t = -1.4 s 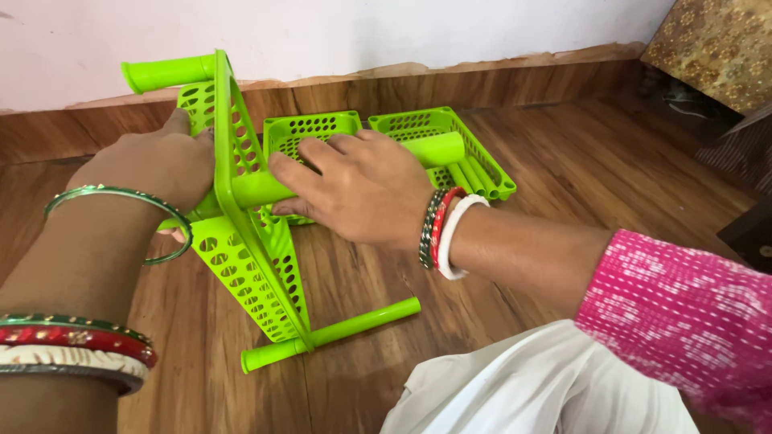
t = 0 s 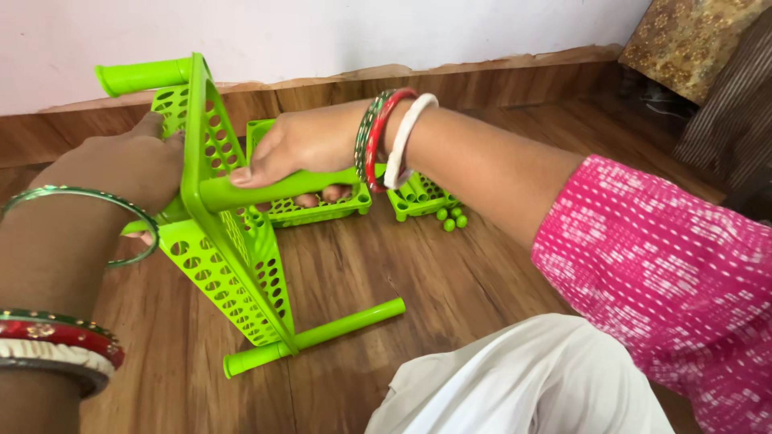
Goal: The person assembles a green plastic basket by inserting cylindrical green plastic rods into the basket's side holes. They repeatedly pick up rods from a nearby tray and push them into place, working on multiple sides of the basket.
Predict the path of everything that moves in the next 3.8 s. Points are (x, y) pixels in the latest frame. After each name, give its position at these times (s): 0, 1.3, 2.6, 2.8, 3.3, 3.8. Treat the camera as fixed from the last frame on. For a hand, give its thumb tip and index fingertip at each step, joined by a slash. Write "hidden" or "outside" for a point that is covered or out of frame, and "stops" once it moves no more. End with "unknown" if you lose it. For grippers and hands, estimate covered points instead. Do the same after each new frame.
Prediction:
green plastic rod: (314, 177) (329, 171) (332, 173) (330, 176) (322, 175) (328, 165)
left hand: (172, 137)/(148, 116) (179, 141)/(165, 123) (191, 138)/(164, 110) (191, 133)/(162, 112) (183, 135)/(155, 120) (174, 133)/(150, 117)
right hand: (234, 181)/(279, 200) (262, 210)/(260, 171) (257, 188)/(294, 190) (257, 214)/(262, 163) (239, 178)/(286, 193) (265, 213)/(261, 157)

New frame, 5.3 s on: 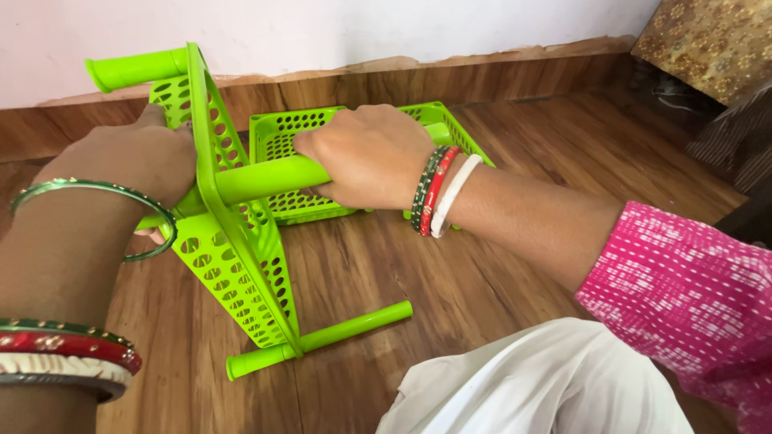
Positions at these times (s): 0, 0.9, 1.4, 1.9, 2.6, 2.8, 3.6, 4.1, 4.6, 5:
green plastic rod: (334, 164) (316, 159) (320, 156) (319, 164) (331, 164) (321, 162) (316, 170) (320, 172) (305, 164) (301, 168)
left hand: (183, 125)/(153, 110) (236, 219)/(168, 165) (209, 215)/(194, 195) (204, 218)/(192, 193) (202, 219)/(188, 188) (205, 217)/(189, 185) (198, 218)/(176, 179) (197, 219)/(162, 172) (220, 226)/(146, 169) (210, 223)/(143, 174)
right hand: (314, 192)/(324, 165) (282, 164)/(280, 143) (260, 220)/(268, 155) (324, 166)/(368, 155) (362, 164)/(389, 141) (360, 128)/(387, 148) (317, 199)/(301, 146) (300, 178)/(294, 159) (274, 202)/(259, 147) (254, 177)/(268, 171)

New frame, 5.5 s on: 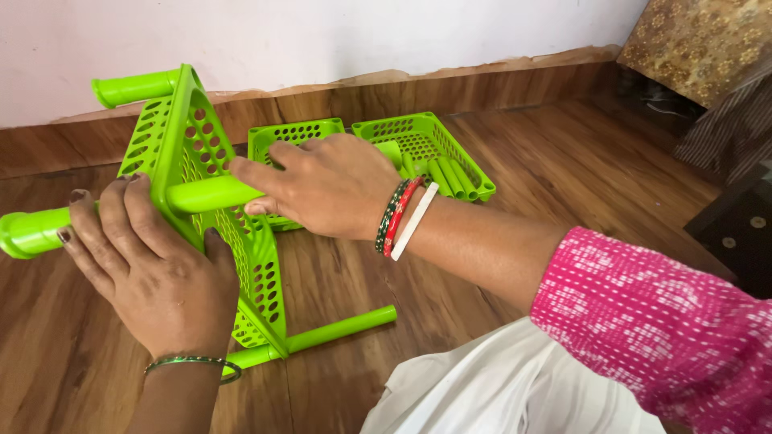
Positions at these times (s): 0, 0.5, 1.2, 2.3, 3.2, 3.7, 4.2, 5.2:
green perforated basket with legs: (205, 217) (209, 220) (208, 215) (212, 217) (211, 219) (202, 216) (196, 215) (172, 211)
green plastic rod: (286, 177) (288, 183) (290, 182) (298, 178) (308, 180) (301, 179) (308, 183) (312, 179)
left hand: (202, 236)/(136, 189) (216, 234)/(146, 191) (207, 235)/(146, 191) (205, 235)/(153, 191) (207, 233)/(160, 190) (205, 235)/(151, 189) (204, 227)/(167, 188) (202, 224)/(160, 181)
right hand: (257, 212)/(243, 163) (248, 207)/(256, 178) (240, 182)/(251, 201) (236, 196)/(255, 168) (231, 209)/(249, 172) (211, 191)/(243, 194) (229, 229)/(232, 171) (235, 211)/(249, 180)

